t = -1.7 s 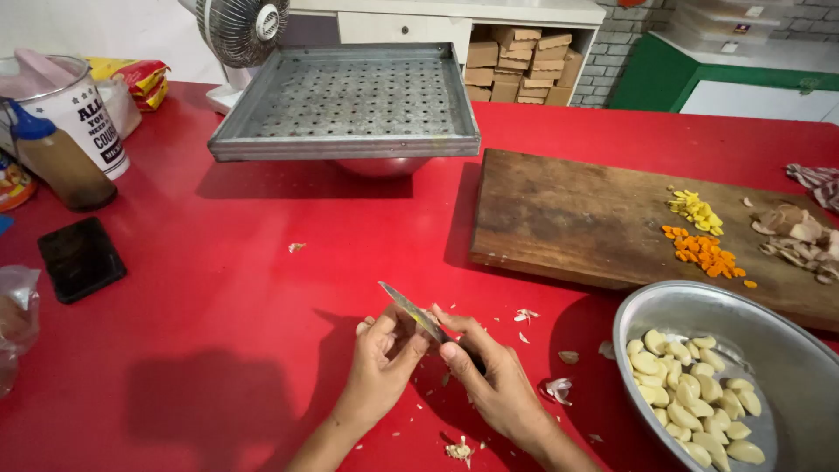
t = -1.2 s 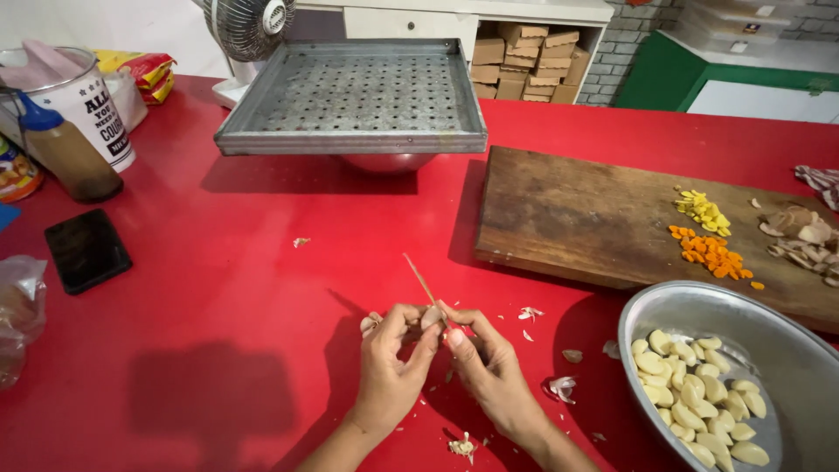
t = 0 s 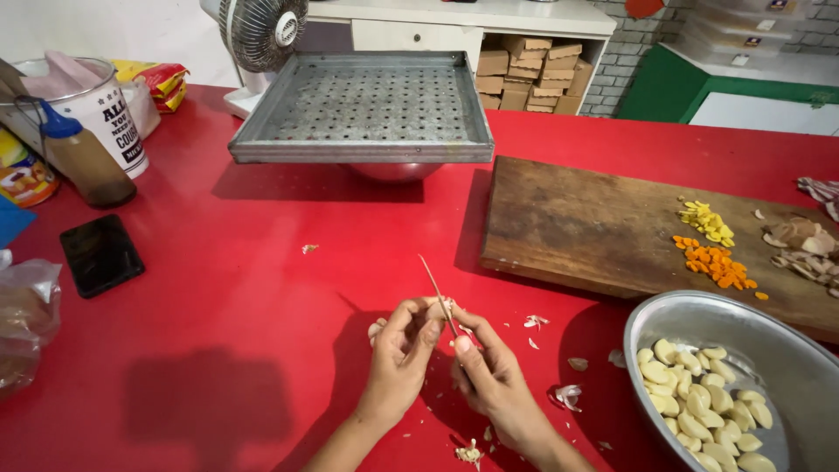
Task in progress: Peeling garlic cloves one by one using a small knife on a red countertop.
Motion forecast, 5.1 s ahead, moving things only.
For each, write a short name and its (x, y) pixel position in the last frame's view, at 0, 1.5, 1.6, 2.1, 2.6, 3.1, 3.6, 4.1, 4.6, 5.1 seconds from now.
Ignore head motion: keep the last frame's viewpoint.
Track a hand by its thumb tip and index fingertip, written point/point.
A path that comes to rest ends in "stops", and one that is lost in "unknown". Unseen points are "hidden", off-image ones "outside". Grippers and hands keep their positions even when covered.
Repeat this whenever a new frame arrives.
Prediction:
small black-handled knife: (450, 319) (471, 310) (480, 303) (449, 317) (446, 325) (447, 318) (449, 314) (458, 320) (459, 318) (451, 315)
garlic clove: (438, 312) (451, 336) (450, 332) (438, 311) (436, 315) (439, 319) (438, 316) (434, 315) (435, 316) (440, 321)
left hand: (440, 322)/(443, 313) (452, 343)/(467, 327) (452, 339)/(470, 316) (439, 325)/(441, 293) (438, 327)/(441, 299) (442, 328)/(443, 309) (442, 327)/(442, 301) (440, 327)/(445, 308) (441, 324)/(442, 301) (443, 327)/(441, 319)
right hand: (462, 343)/(447, 309) (476, 328)/(471, 308) (486, 322)/(481, 306) (464, 339)/(451, 307) (459, 345)/(445, 311) (460, 342)/(445, 308) (464, 339)/(447, 307) (473, 337)/(448, 309) (469, 337)/(444, 304) (461, 340)/(447, 312)

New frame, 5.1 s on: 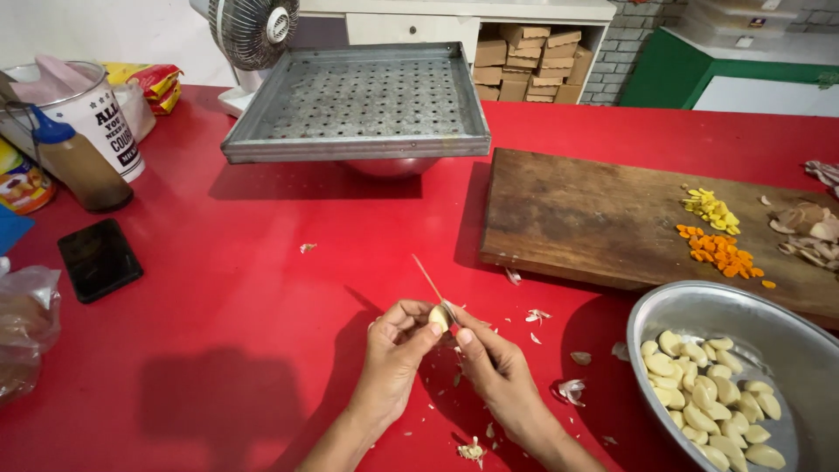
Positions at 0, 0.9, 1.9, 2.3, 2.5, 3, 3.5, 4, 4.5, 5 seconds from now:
small black-handled knife: (450, 312) (449, 319) (468, 301) (440, 328) (443, 321) (459, 315) (444, 329) (468, 307) (444, 328) (455, 326)
garlic clove: (438, 319) (440, 322) (441, 322) (435, 332) (433, 328) (425, 312) (429, 317) (432, 319) (552, 335) hidden
left hand: (441, 324)/(439, 316) (442, 327)/(439, 315) (450, 328)/(454, 314) (439, 342)/(426, 347) (438, 338)/(438, 339) (427, 320)/(432, 294) (430, 325)/(433, 317) (432, 327)/(444, 297) (564, 357)/(568, 326) (574, 392)/(587, 362)
right hand: (460, 337)/(445, 309) (464, 342)/(452, 308) (477, 330)/(462, 293) (454, 346)/(438, 316) (460, 340)/(439, 316) (468, 330)/(455, 315) (456, 349)/(445, 312) (478, 329)/(466, 299) (487, 360)/(481, 368) (465, 341)/(463, 316)

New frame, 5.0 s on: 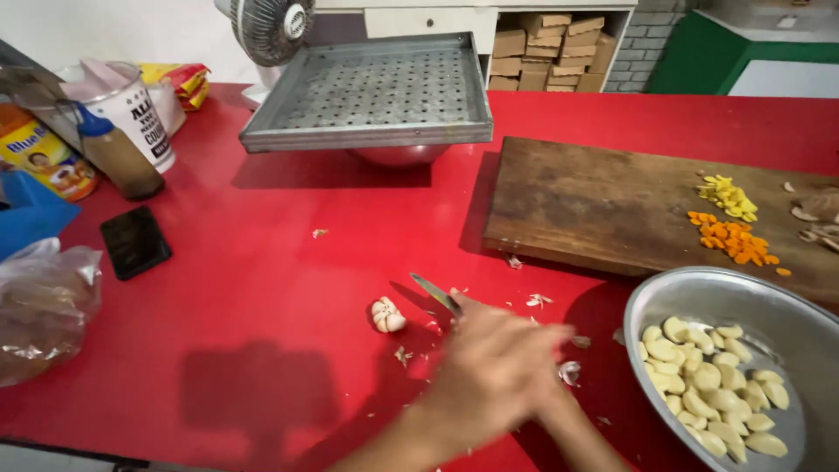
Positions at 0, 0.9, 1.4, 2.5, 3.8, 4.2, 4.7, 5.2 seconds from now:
small black-handled knife: (452, 307) (462, 311) (460, 304) (469, 291) (441, 298) (443, 296) (437, 296) (443, 302)
partial garlic bulb: (387, 315) (445, 330) (435, 325) hidden hidden hidden hidden hidden
left hand: (552, 362)/(565, 333) (447, 347)/(448, 316) (444, 344)/(447, 315) (442, 302)/(448, 288) (437, 313)/(428, 313) (440, 309)/(433, 318) (437, 303)/(442, 309) (441, 311)/(434, 316)
right hand: (460, 320)/(461, 297) (453, 324)/(466, 336) (448, 326)/(444, 331) (466, 312)/(480, 255) (452, 321)/(439, 298) (452, 319)/(443, 307) (454, 325)/(443, 286) (450, 322)/(441, 299)

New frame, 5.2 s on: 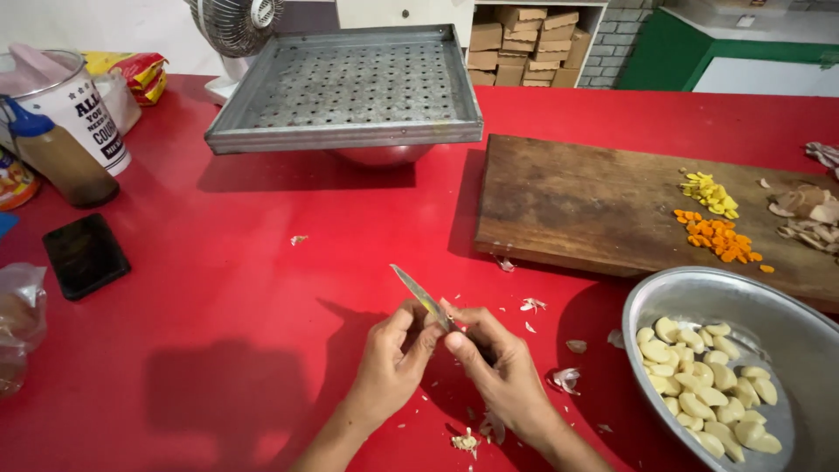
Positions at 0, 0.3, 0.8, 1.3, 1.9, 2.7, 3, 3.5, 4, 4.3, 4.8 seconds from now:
small black-handled knife: (442, 317) (455, 307) (456, 304) (471, 290) (467, 298) (447, 312) (439, 315) (444, 303) (442, 304) (435, 308) (446, 310)
garlic clove: (437, 321) (441, 320) (441, 333) (453, 322) (455, 338) (432, 312) stops
left hand: (440, 327)/(431, 331) (440, 325)/(451, 322) (437, 332)/(445, 333) (443, 332)/(456, 315) (459, 342)/(454, 335) (438, 320)/(428, 312) (435, 324)/(425, 316) (432, 315)/(434, 295) (433, 315)/(431, 297) (432, 314)/(428, 301) (436, 320)/(432, 310)
right hand: (450, 339)/(440, 314) (467, 326)/(452, 320) (461, 324)/(455, 306) (475, 308)/(468, 297) (464, 319)/(470, 292) (453, 329)/(441, 302) (450, 334)/(436, 305) (461, 328)/(440, 303) (458, 330)/(436, 303) (451, 337)/(432, 310) (458, 332)/(439, 305)

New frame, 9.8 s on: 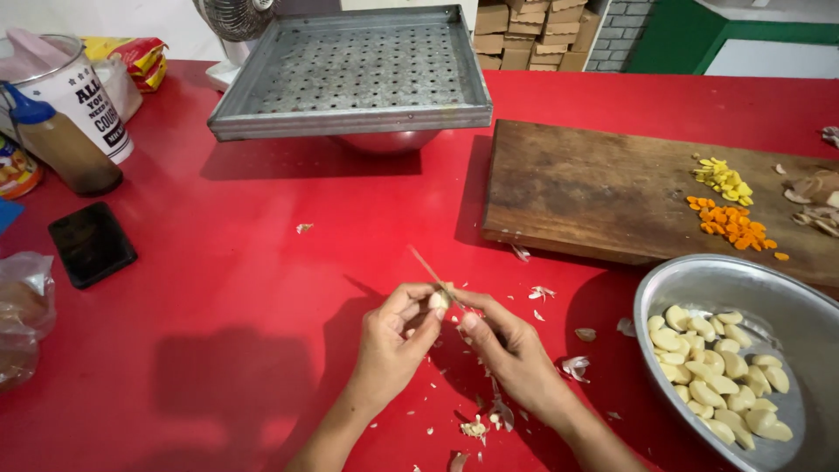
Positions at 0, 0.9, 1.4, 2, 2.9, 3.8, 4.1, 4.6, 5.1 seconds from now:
small black-handled knife: (451, 298) (463, 300) (459, 298) (464, 294) (450, 312) (466, 297) (484, 304) (490, 293) (490, 296)
partial garlic bulb: hidden hidden hidden hidden (415, 321) (439, 324) (452, 317) (449, 317) (420, 324)
garlic clove: (438, 302) (439, 297) (434, 298) (428, 304) (595, 300) hidden hidden hidden hidden
left hand: (441, 311)/(442, 293) (434, 302)/(448, 287) (444, 306)/(445, 289) (421, 303)/(443, 284) (623, 318)/(621, 289) (457, 338)/(427, 326) (459, 308)/(454, 319) (459, 318)/(470, 313) (451, 324)/(442, 288)
right hand: (465, 319)/(446, 292) (475, 314)/(449, 296) (473, 314)/(447, 298) (475, 313)/(454, 293) (495, 321)/(470, 298) (450, 342)/(452, 317) (450, 340)/(452, 316) (467, 312)/(456, 307) (481, 298)/(464, 340)

